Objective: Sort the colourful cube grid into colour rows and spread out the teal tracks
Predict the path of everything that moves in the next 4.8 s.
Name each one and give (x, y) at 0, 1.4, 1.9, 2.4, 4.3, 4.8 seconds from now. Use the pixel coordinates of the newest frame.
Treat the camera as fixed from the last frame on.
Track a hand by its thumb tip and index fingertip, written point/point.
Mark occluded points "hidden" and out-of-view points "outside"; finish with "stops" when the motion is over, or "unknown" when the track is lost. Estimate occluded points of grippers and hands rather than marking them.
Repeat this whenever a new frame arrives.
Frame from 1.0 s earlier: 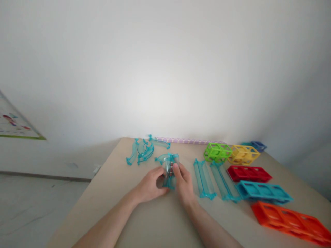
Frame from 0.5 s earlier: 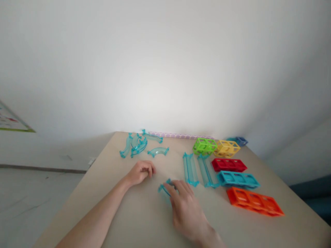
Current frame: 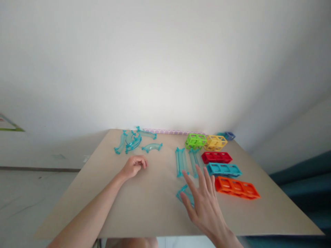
teal curved track half: (152, 147) (152, 147) (152, 147) (152, 147) (152, 160) (161, 152)
teal curved track half: (134, 144) (134, 144) (134, 144) (134, 144) (127, 143) (128, 143)

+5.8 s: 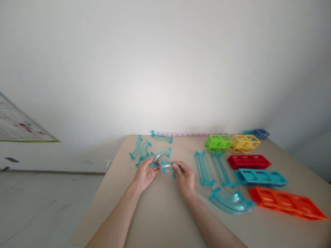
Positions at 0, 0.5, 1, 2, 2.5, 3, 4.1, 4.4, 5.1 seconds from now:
teal curved track half: (169, 167) (167, 170) (170, 163) (177, 159) (179, 154) stops
teal curved track half: (161, 154) (166, 163) (168, 160) (177, 161) (179, 156) stops
teal curved track half: (144, 160) (144, 160) (144, 160) (144, 160) (144, 160) (147, 158) (155, 166) (154, 168) (152, 170)
teal curved track half: (144, 147) (144, 147) (144, 147) (144, 147) (144, 147) (144, 147) (161, 166) (162, 165) (160, 171)
left hand: (153, 158)/(156, 159) (161, 161)/(163, 164) (165, 172)/(168, 163) (163, 165)/(166, 158) (163, 165)/(166, 161) (152, 159)/(153, 156) (154, 160)/(156, 161) (150, 162)/(149, 157) (147, 151)/(153, 150)
right hand: (174, 164)/(172, 166) (172, 167)/(168, 166) (173, 165)/(172, 156) (179, 166)/(173, 160) (176, 166)/(173, 153) (178, 164)/(175, 153) (164, 166)/(164, 156) (167, 165)/(163, 159) (162, 166)/(161, 164)

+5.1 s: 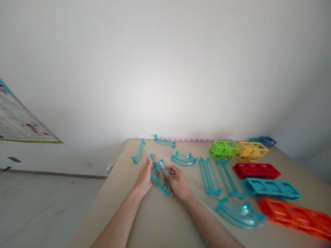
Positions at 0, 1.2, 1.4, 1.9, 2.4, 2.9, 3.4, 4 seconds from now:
teal curved track half: (156, 176) (168, 171) (168, 168) (188, 180) (194, 176) (191, 173) stops
teal curved track half: (164, 178) (169, 167) (169, 165) (188, 178) (194, 174) (191, 170) stops
teal wavy track half: (140, 151) (140, 151) (140, 151) (140, 151) (140, 151) (141, 151) (152, 143) (156, 152)
teal wavy track half: (165, 142) (165, 142) (165, 142) (165, 142) (165, 142) (165, 142) (165, 142) (147, 143)
left hand: (150, 156)/(157, 155) (166, 171)/(163, 160) (164, 169)/(161, 159) (165, 176)/(170, 169) (161, 177)/(169, 169) (141, 161)/(136, 154) (160, 149)/(156, 143) (152, 152)/(157, 150)
right hand: (165, 172)/(165, 170) (174, 166)/(172, 162) (175, 165)/(173, 160) (165, 179)/(161, 166) (169, 174)/(168, 165) (161, 189)/(152, 187) stops

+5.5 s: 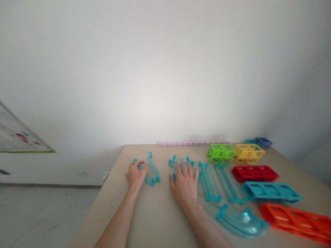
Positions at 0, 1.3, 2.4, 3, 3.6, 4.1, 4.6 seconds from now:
teal wavy track half: (153, 167) (162, 171) (156, 182) (158, 182) (153, 180) (158, 182) (173, 193)
teal wavy track half: (143, 171) (142, 168) (151, 184) (154, 184) (151, 182) (156, 184) (173, 196)
left hand: (146, 164)/(144, 163) (142, 162)/(141, 158) (149, 159)/(150, 160) (151, 161)/(150, 160) (144, 159)/(146, 162) (149, 160)/(152, 162) (163, 175)/(164, 181)
right hand: (173, 173)/(176, 162) (167, 178)/(165, 169) (160, 180)/(158, 178) (161, 179)/(160, 175) (158, 186)/(158, 175) (164, 195)/(160, 175) (168, 200)/(162, 182)

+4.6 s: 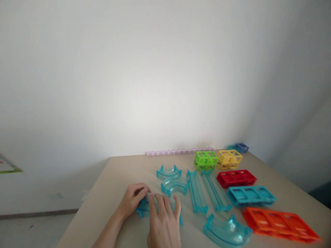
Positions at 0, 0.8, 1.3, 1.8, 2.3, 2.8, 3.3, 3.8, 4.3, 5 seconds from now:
teal wavy track half: (159, 208) (170, 209) stops
teal wavy track half: (159, 211) (170, 214) stops
purple and white snake puzzle: (180, 152) (180, 152) (181, 151) (171, 154) (184, 163) (144, 219) (138, 223) (134, 225) (136, 226) outside
left hand: (149, 189)/(151, 195) (148, 180)/(151, 181) (154, 160)/(154, 152) (141, 162)/(142, 161) (126, 172)/(128, 168) (131, 178)/(132, 168) (128, 181)/(134, 175) (133, 183)/(137, 179) (137, 194)/(141, 187) outside/(122, 238)

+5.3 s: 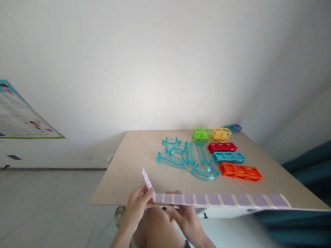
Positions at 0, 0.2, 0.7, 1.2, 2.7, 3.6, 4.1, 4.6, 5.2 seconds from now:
purple and white snake puzzle: (199, 200) (197, 218) (197, 179) (199, 184) (186, 174) (178, 165) (171, 174) (176, 180) (188, 194)
left hand: (154, 189)/(153, 191) (159, 192)/(159, 192) (159, 185)/(157, 174) (161, 188)/(159, 182) (159, 195)/(161, 187) (166, 201)/(168, 199) (170, 200)/(171, 195) (168, 196)/(172, 205) (170, 199)/(175, 216)
right hand: (168, 208)/(165, 206) (170, 211)/(168, 202) (166, 184)/(164, 189) (166, 186)/(167, 184) (175, 186)/(176, 181) (170, 190)/(168, 184) (174, 183)/(170, 175) (173, 196)/(170, 189) (181, 204)/(176, 202)

